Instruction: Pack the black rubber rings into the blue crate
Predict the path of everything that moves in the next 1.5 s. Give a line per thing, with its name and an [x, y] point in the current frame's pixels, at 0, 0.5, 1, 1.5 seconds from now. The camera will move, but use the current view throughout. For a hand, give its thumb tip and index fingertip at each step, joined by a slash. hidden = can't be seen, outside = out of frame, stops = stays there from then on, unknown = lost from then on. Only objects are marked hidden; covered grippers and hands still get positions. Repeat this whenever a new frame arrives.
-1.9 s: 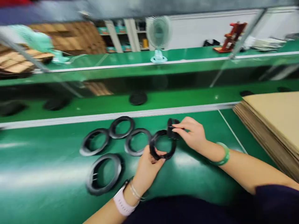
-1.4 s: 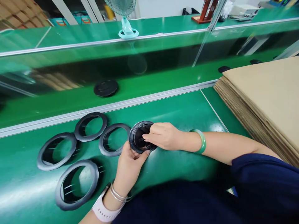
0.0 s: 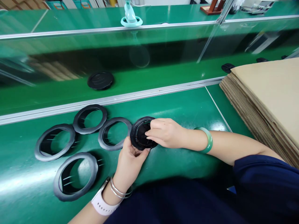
right hand: [148, 136]/[149, 135] [146, 137]/[147, 135] [147, 135]/[142, 132] [149, 128]/[153, 125]

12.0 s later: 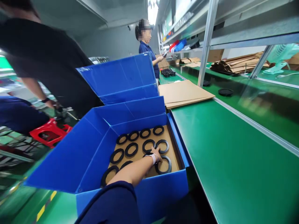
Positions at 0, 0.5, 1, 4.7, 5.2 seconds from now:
bunch of black rings: [157, 155] [157, 145] [242, 169] outside outside
bunch of black rings: [121, 162] [121, 162] hidden [253, 176] [296, 186]
left hand: [160, 153]/[157, 149] [158, 139]/[154, 138] [234, 173]/[232, 157] [258, 194]/[256, 165] [262, 176]/[268, 149]

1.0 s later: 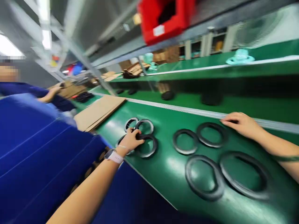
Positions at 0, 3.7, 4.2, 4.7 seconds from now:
bunch of black rings: [139, 136] [185, 133] [185, 133] hidden
bunch of black rings: hidden [150, 134] [150, 126] [133, 129]
left hand: [143, 140]/[140, 132] [156, 139]/[153, 126] [148, 131]/[143, 117] [75, 186]/[68, 188]

